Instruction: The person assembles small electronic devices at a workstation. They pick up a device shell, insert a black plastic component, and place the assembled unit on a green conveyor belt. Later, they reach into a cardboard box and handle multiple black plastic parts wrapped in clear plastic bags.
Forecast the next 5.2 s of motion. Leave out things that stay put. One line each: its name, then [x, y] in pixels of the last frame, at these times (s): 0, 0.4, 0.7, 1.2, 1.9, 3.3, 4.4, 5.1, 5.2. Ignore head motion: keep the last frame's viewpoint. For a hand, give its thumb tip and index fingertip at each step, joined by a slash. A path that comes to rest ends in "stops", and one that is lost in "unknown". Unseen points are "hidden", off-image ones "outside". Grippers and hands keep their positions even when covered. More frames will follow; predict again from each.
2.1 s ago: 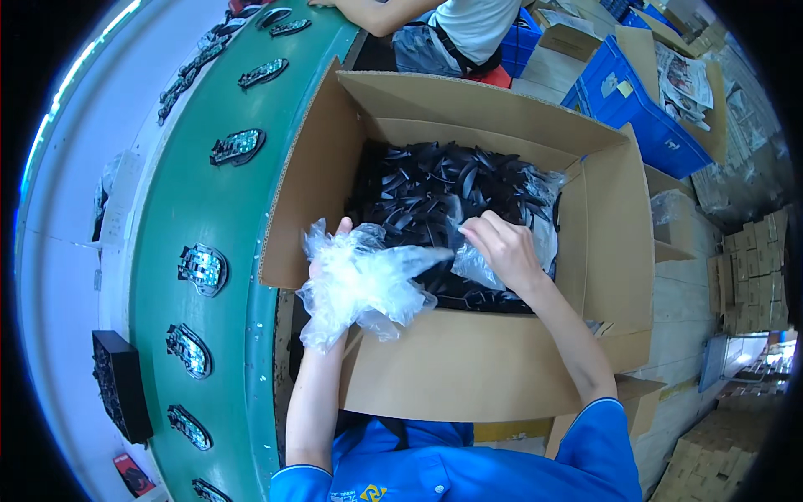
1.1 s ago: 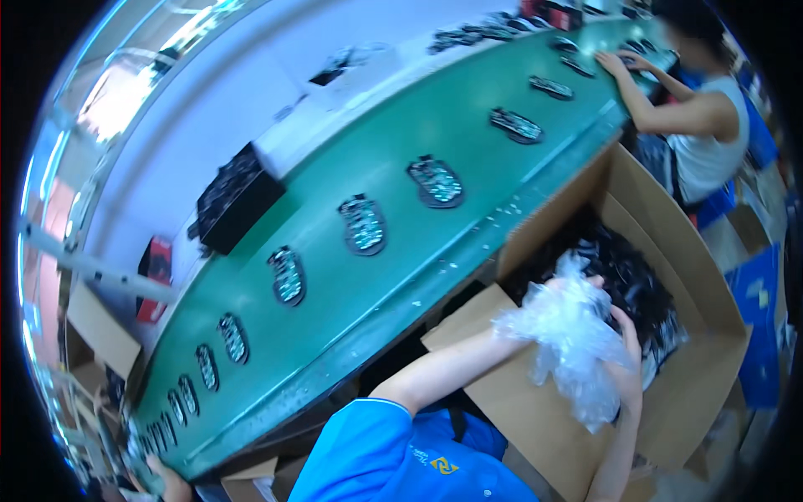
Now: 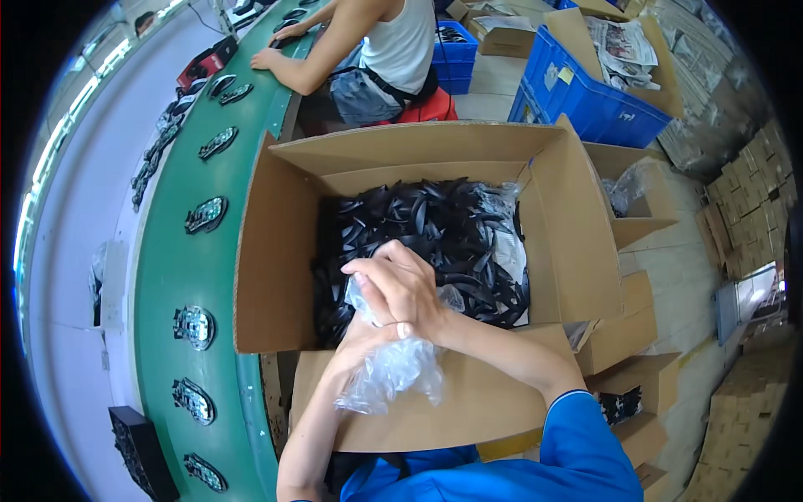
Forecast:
bunch of crumpled clear plastic bags: [391, 345] [350, 304] [321, 314] [333, 321] [338, 334] [349, 349] [351, 316] [314, 329] [314, 332]
clear plastic bag: [498, 202] [497, 192] [483, 202] [488, 202] [423, 304] [422, 310] [409, 263] [409, 323] [434, 315]
left hand: [409, 327]/[397, 292] [351, 268]/[344, 269] [310, 269]/[308, 276] [340, 295]/[331, 290] [354, 313]/[347, 300] [382, 345]/[385, 326] [358, 290]/[343, 273] [299, 304]/[291, 292] [300, 305]/[293, 297]
right hand: [360, 276]/[352, 264] [465, 188]/[468, 179] [480, 218]/[496, 191] [487, 220]/[497, 192] [430, 307]/[428, 268] [479, 336]/[464, 328] [455, 251]/[446, 243] [385, 304]/[391, 292] [386, 317]/[385, 296]

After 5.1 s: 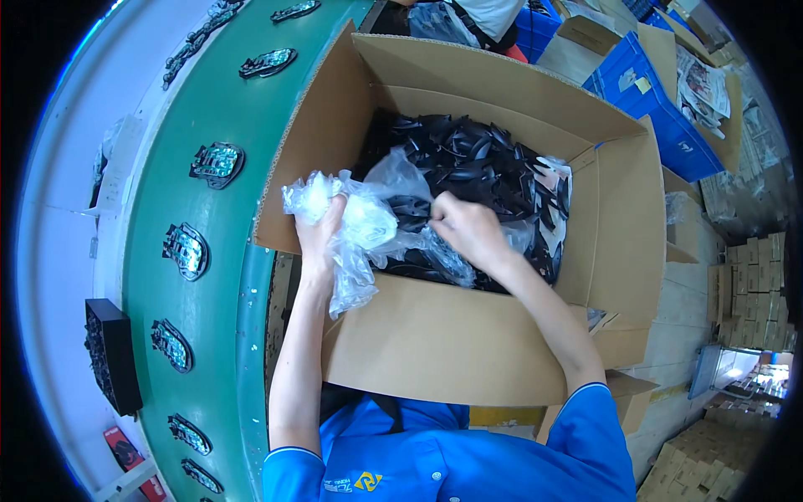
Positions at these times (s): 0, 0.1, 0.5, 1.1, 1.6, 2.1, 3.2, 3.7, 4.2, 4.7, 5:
bunch of crumpled clear plastic bags: [348, 228] [347, 231] [361, 241] [377, 262] [388, 267] [391, 267] [409, 248] [370, 227] [413, 226] [440, 242] [483, 238]
clear plastic bag: [449, 251] [471, 253] [459, 255] [457, 215] [501, 230] [508, 257] hidden hidden hidden hidden hidden
left hand: [340, 195]/[332, 182] [341, 196]/[333, 188] [366, 210]/[351, 196] [411, 239]/[396, 194] [429, 258]/[410, 198] [430, 247]/[422, 195] [386, 205]/[402, 197] [348, 200]/[356, 179] [422, 221]/[411, 200] [412, 220]/[461, 213] [462, 221]/[505, 225]
right hand: [430, 223]/[441, 213] [422, 241]/[428, 217] [459, 235]/[462, 231] [491, 218]/[491, 204] [561, 185]/[544, 190] [524, 174]/[529, 212] [463, 213]/[428, 185] [407, 293]/[417, 245] [405, 285]/[466, 203] [430, 261]/[440, 238] [476, 230]/[497, 212]

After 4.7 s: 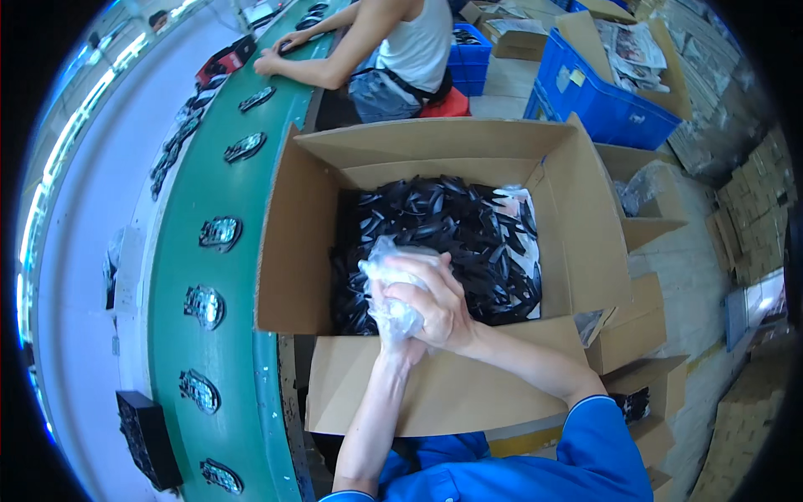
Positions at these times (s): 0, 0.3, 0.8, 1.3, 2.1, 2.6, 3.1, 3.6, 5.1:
bunch of crumpled clear plastic bags: [399, 289] [434, 276] [681, 231] [557, 293] hidden hidden hidden hidden hidden
left hand: [374, 277]/[415, 261] [408, 267]/[456, 259] [351, 294]/[375, 277] [357, 301]/[362, 286] [296, 328]/[292, 307] [268, 327]/[270, 296] [267, 335]/[269, 307] [271, 338]/[272, 313] [288, 342]/[284, 321]
right hand: [394, 305]/[393, 284] [426, 270]/[438, 250] [693, 218]/[699, 214] [533, 302]/[541, 282] [527, 321]/[534, 301] [544, 326]/[545, 303] [567, 323]/[566, 307] [547, 300]/[564, 278] [582, 322]/[581, 317]

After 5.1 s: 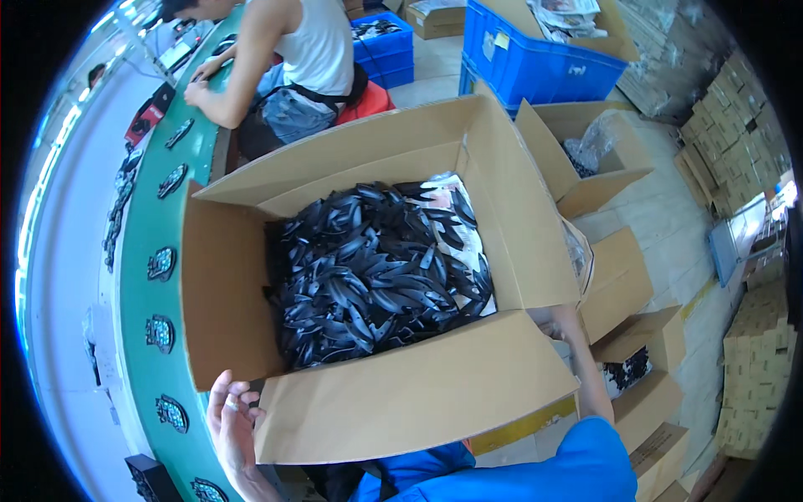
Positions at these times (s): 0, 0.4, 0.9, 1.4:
left hand: [230, 395]/[226, 373] [234, 393]/[229, 369] [252, 399]/[243, 373] [273, 388]/[269, 362]
right hand: [553, 302]/[552, 296] [435, 210]/[433, 206] [437, 205]/[455, 174] [441, 201]/[453, 184]

